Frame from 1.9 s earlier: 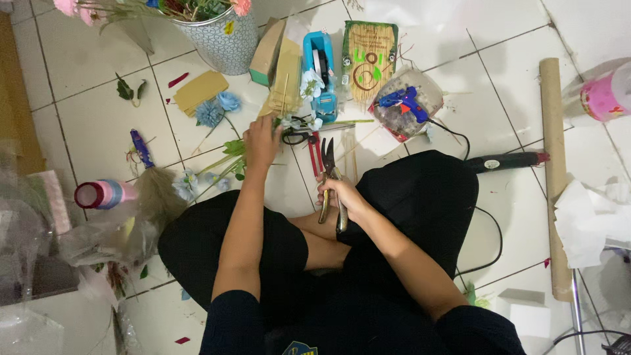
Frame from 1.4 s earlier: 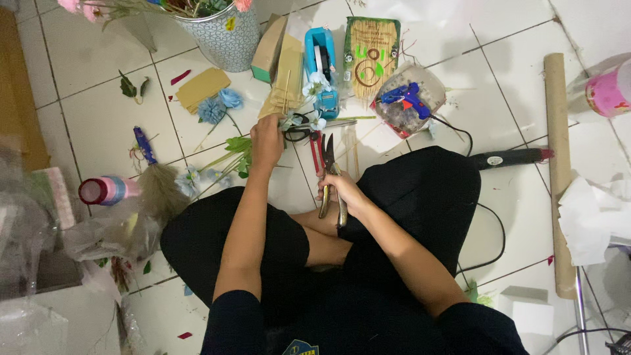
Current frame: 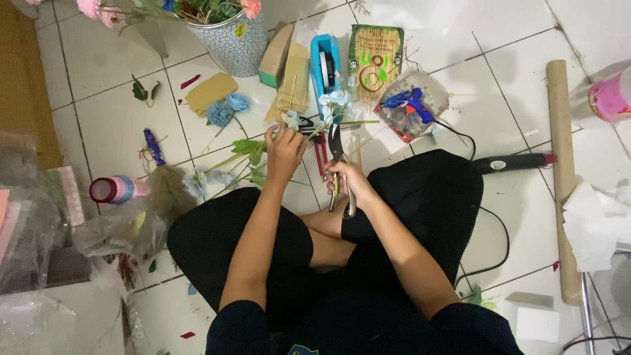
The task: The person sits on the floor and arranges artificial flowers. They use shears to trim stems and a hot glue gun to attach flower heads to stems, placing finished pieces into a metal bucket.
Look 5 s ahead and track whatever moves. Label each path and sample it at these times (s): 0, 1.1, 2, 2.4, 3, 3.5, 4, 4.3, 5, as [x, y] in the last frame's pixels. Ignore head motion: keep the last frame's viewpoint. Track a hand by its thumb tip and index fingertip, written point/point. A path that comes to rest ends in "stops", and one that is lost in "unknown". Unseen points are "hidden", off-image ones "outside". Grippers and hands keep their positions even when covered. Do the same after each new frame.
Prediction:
stem of small pale blue flowers: [288, 136] [291, 138] [286, 140] [287, 140] [280, 140] [277, 141] [277, 143] [275, 142] [273, 139]
right hand: [332, 167]/[327, 169] [328, 167]/[327, 172] [331, 169]/[332, 176] [330, 171]/[333, 178] [326, 175]/[325, 178] [336, 166]/[325, 171] [336, 173]/[317, 177] [330, 176]/[327, 175] [323, 175]/[324, 175]

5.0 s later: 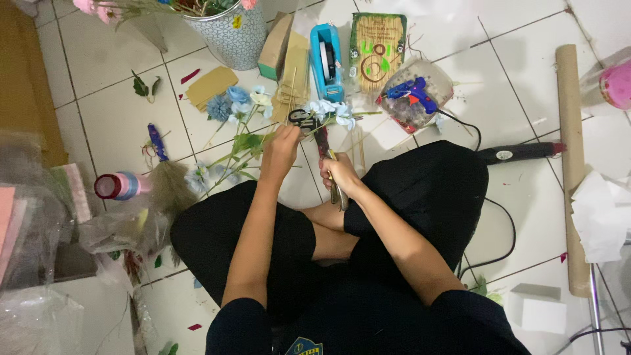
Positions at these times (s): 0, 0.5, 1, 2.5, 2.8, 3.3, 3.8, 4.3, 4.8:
stem of small pale blue flowers: [271, 133] [263, 133] [260, 133] [265, 130] [265, 129] [275, 136] [278, 136] [284, 135] [285, 134]
left hand: [299, 138]/[296, 136] [290, 136]/[291, 132] [290, 137]/[289, 133] [275, 121]/[273, 121] [274, 120]/[273, 112] [287, 133]/[284, 103] [290, 143]/[286, 132] [299, 143]/[292, 138] [303, 138]/[298, 140]
right hand: [323, 168]/[324, 169] [312, 155]/[314, 162] [315, 159]/[316, 166] [325, 154]/[323, 150] [314, 171]/[306, 167] [311, 167]/[307, 166] [316, 162]/[316, 164] stops

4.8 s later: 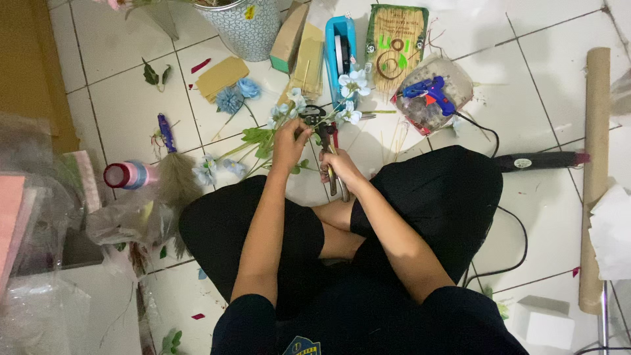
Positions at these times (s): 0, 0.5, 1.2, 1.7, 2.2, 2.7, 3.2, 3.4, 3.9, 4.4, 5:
metal pruning shears: [329, 156] [331, 155] [330, 153] [333, 148] [345, 146] [355, 146] [351, 151] [350, 150] [348, 150] stops
stem of small pale blue flowers: [292, 126] [294, 124] [293, 121] [288, 119] [272, 118] [276, 122] [267, 131] [262, 120] [261, 115] [265, 117] [256, 115]
left hand: [310, 131]/[304, 133] [313, 135]/[306, 129] [309, 129]/[298, 116] [303, 128]/[293, 118] [290, 123]/[281, 116] [297, 136]/[287, 123] [269, 149]/[263, 135] [262, 139]/[250, 127] [250, 129]/[245, 119] [263, 131]/[257, 122] [250, 132]/[241, 128]
right hand: [323, 160]/[322, 161] [325, 161]/[325, 160] [319, 155]/[322, 158] [326, 152]/[325, 157] [338, 149]/[334, 141] [350, 149]/[347, 140] [349, 152]/[349, 145] [347, 153]/[348, 144] [344, 152]/[344, 142] [343, 152]/[339, 150] [344, 151]/[340, 150]

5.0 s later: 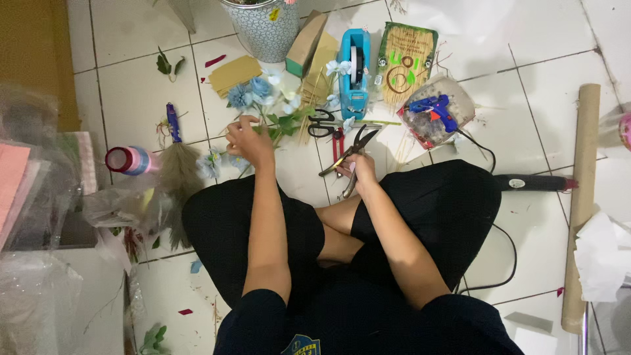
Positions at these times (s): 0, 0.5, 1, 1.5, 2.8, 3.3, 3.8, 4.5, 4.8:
metal pruning shears: [352, 154] [350, 155] [338, 155] [345, 148] [332, 159] stops
stem of small pale blue flowers: [270, 112] [253, 105] [252, 107] [252, 107] [252, 107] [262, 109] [263, 104] [247, 96] [246, 98]
blue poppy stem with green leaves: [254, 139] [254, 139] [254, 139] [254, 139] [254, 139] [254, 139] [254, 139] [253, 138] [262, 122]
left hand: [263, 128]/[255, 124] [280, 131]/[269, 124] [301, 147]/[294, 130] [288, 134]/[277, 120] [245, 154]/[246, 142] [223, 156]/[225, 146] [261, 152]/[263, 141] [229, 126]/[237, 115] [215, 105]/[224, 107]
right hand: [351, 157]/[348, 155] [349, 157]/[345, 155] [338, 163]/[336, 160] [347, 156]/[343, 141] [324, 169]/[325, 151] [326, 179]/[326, 151] [323, 179]/[324, 149] [286, 143]/[274, 135] [297, 128]/[290, 122]

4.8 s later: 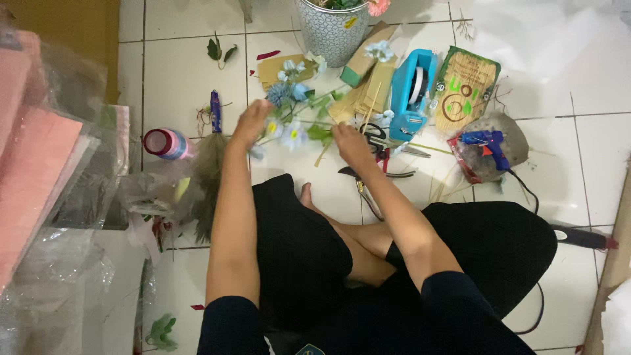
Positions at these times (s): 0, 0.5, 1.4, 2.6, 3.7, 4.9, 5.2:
blue poppy stem with green leaves: [315, 131] [325, 102] [256, 98] [292, 94] [331, 115] [329, 93] [331, 92]
black-handled scissors: [385, 142] [385, 142] [404, 166] [399, 160] stops
left hand: [263, 100]/[270, 102] [294, 108]/[294, 94] [257, 90]/[250, 74] [283, 97]/[276, 89] [322, 117]/[318, 117] [330, 134]/[336, 123] [328, 131]/[335, 123]
right hand: [341, 139]/[335, 131] [345, 114]/[344, 102] [369, 151]/[368, 139] [382, 175]/[378, 172] [333, 142]/[340, 137] [351, 133]/[348, 131] [357, 149]/[356, 144]

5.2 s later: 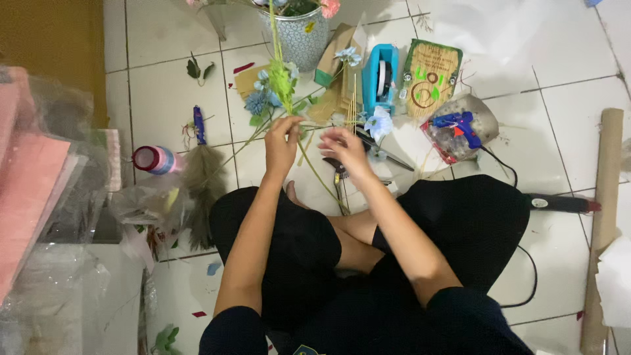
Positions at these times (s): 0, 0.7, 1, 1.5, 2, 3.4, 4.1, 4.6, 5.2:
metal pruning shears: [342, 177] [348, 181] [343, 187] [342, 189] [344, 171] [346, 165] [350, 163] [351, 165] [353, 166]
blue poppy stem with green leaves: [283, 87] [271, 88] [280, 86] [278, 82] [292, 82] [342, 93] [354, 90] [366, 100] [359, 100]
left hand: [296, 127]/[302, 119] [289, 130]/[294, 117] [290, 130]/[294, 117] [287, 126]/[281, 114] [298, 128]/[293, 121] [324, 133]/[321, 129] [334, 137]/[329, 138] [336, 139]/[332, 141] [331, 138]/[326, 141]
right hand: [330, 142]/[329, 138] [339, 198]/[351, 170] [342, 200]/[343, 177] [337, 203]/[341, 184] [337, 181]/[331, 170] [335, 167]/[337, 170] [340, 167]/[338, 165] [340, 169]/[339, 170] [345, 173]/[339, 166]

